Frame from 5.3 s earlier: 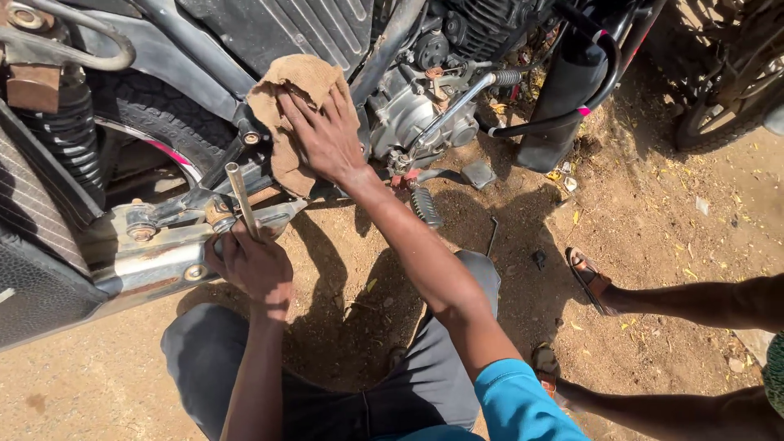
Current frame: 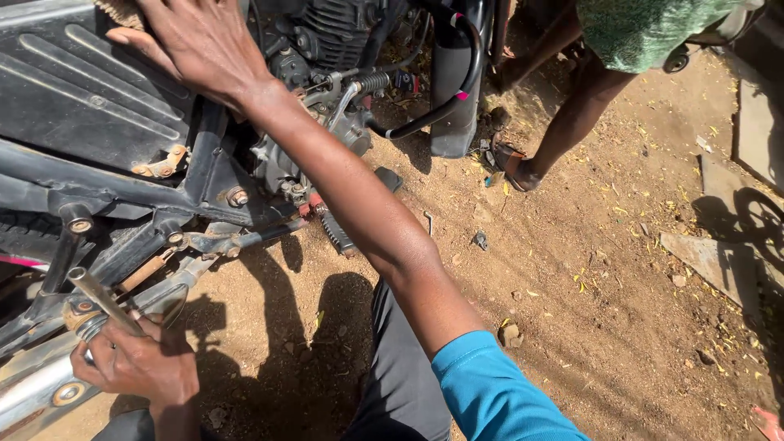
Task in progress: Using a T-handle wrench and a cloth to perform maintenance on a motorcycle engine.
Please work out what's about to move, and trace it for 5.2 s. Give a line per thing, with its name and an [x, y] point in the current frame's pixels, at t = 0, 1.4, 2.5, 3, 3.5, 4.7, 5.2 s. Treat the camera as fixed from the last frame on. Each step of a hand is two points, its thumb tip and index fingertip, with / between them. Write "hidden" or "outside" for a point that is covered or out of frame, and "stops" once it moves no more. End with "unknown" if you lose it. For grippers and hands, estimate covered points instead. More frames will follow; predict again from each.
T-handle socket wrench: [118, 314] [126, 308] [142, 288] [147, 287] [145, 289] [151, 292] [164, 288]
left hand: [130, 322]/[140, 327] [138, 328]/[142, 330] [129, 304]/[121, 301] [138, 304]/[133, 305] [139, 306]/[128, 301] [133, 306]/[123, 300] [141, 306]/[129, 302]

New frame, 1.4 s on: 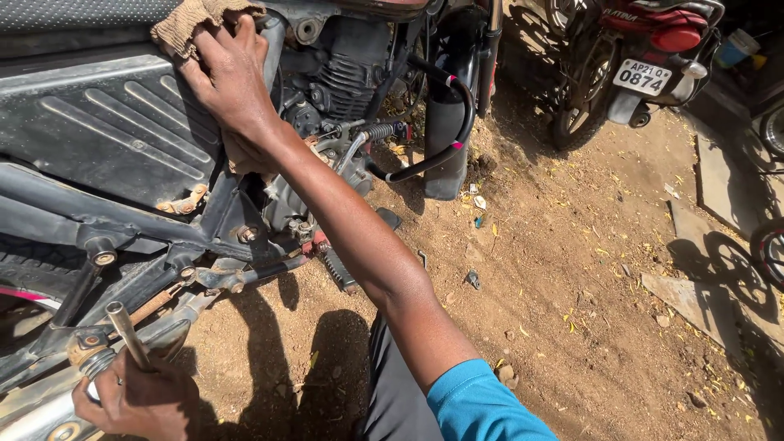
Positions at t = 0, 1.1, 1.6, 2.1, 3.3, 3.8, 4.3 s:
tan cloth rag: [202, 27] [191, 49] [66, 59] [73, 62] outside outside outside
T-handle socket wrench: [132, 343] [152, 322] [156, 321] [154, 323] [163, 325] [175, 322] [171, 322]
left hand: [143, 364]/[146, 366] [137, 338]/[131, 335] [145, 339]/[141, 340] [147, 341]/[137, 335] [144, 340]/[135, 333] [150, 340]/[139, 336] [152, 343]/[141, 337]
right hand: [182, 62]/[185, 42] [190, 71]/[184, 47] [80, 119]/[84, 70] [84, 126]/[71, 55] outside outside outside

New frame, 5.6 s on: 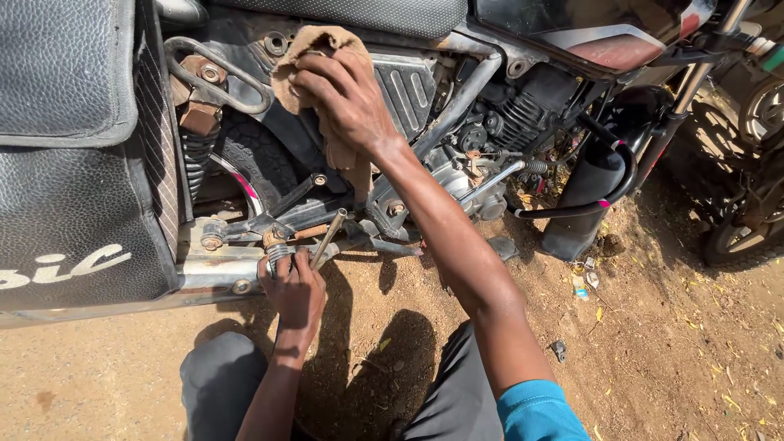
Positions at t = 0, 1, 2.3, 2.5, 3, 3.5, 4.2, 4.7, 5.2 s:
tan cloth rag: [314, 64] [286, 70] [332, 96] [338, 110] [398, 131] [393, 160] [372, 203] [371, 183] [364, 173]
right hand: [307, 100]/[297, 77] [290, 94]/[279, 56] [303, 94]/[293, 58] [298, 91]/[294, 59] [397, 102]/[419, 74] [404, 173]/[405, 156] [387, 195]/[375, 182] [380, 171]/[370, 156] [378, 185]/[362, 163]

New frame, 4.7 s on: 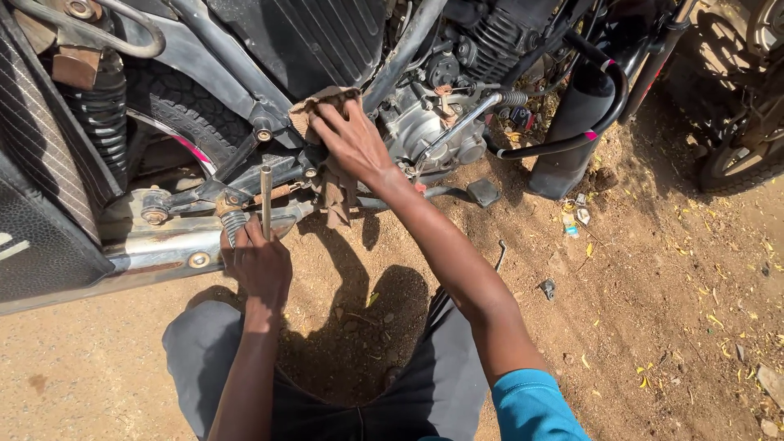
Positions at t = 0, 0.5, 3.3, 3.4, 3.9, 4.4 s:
tan cloth rag: [326, 145] [321, 134] hidden [434, 272] [375, 286] [378, 258]
T-handle socket wrench: [266, 208] [276, 216] [295, 232] [291, 230] [280, 236] [258, 234]
left hand: [270, 232]/[255, 217] [268, 227]/[261, 217] [269, 230]/[265, 217] [268, 232]/[262, 217] [272, 239]/[273, 228] [268, 242]/[269, 237]
right hand: [334, 131]/[320, 114] [338, 146]/[317, 123] unknown

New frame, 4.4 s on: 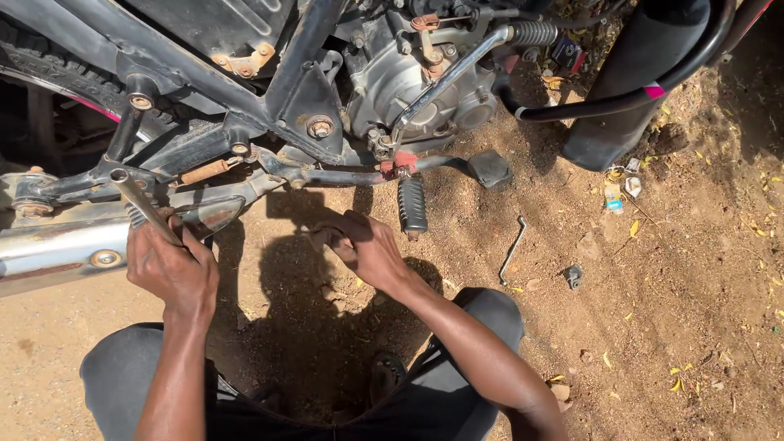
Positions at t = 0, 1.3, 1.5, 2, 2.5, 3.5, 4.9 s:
tan cloth rag: [331, 239] [307, 223] [298, 224] [309, 178] [249, 62] [222, 84] [248, 64]
T-handle socket wrench: [152, 216] [168, 234] [177, 244] [172, 240] [152, 242] [130, 261] [165, 241]
left hand: [169, 225]/[170, 219] [174, 234]/[174, 233] [177, 238]/[173, 229] [165, 230]/[160, 215] [167, 227]/[161, 217] [131, 244]/[143, 236] [161, 239]/[153, 215]
right hand: [343, 238]/[326, 225] [349, 234]/[333, 211] [347, 234]/[332, 211] [329, 188]/[318, 167] [235, 101]/[191, 64] [224, 104]/[199, 91] [248, 108]/[209, 78]

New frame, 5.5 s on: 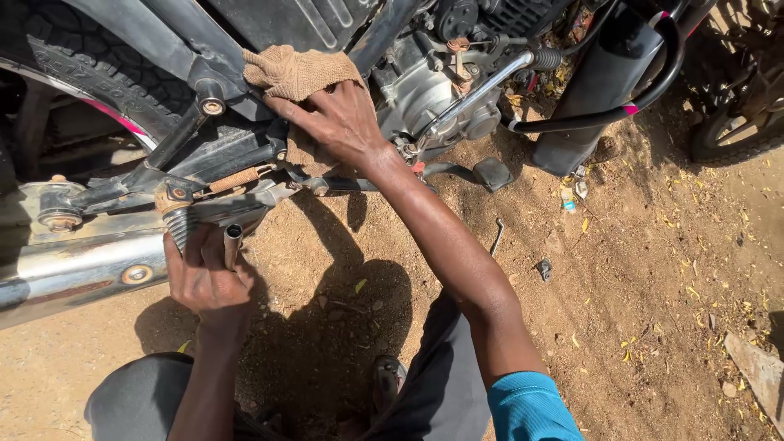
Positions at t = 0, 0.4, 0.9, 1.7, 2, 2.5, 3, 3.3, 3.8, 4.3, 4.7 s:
tan cloth rag: [301, 81] [310, 69] [312, 75] [311, 103] [308, 100] [333, 119] [309, 62] [310, 58] [306, 49] [302, 40] [290, 60]
left hand: [230, 249]/[222, 227] [225, 231]/[220, 225] [227, 245]/[216, 223] [218, 246]/[212, 224] [217, 248]/[214, 224] [224, 238]/[218, 220] [229, 233]/[226, 225] [228, 235]/[223, 226] [235, 246]/[226, 227] [228, 234]/[226, 228] [221, 234]/[222, 227]
right hand: [297, 114]/[266, 95] [313, 98]/[278, 88] [315, 93]/[294, 86] [310, 140]/[294, 104] [298, 136]/[276, 125] [336, 139]/[321, 131] [300, 107]/[286, 75] [289, 96]/[280, 57] unknown

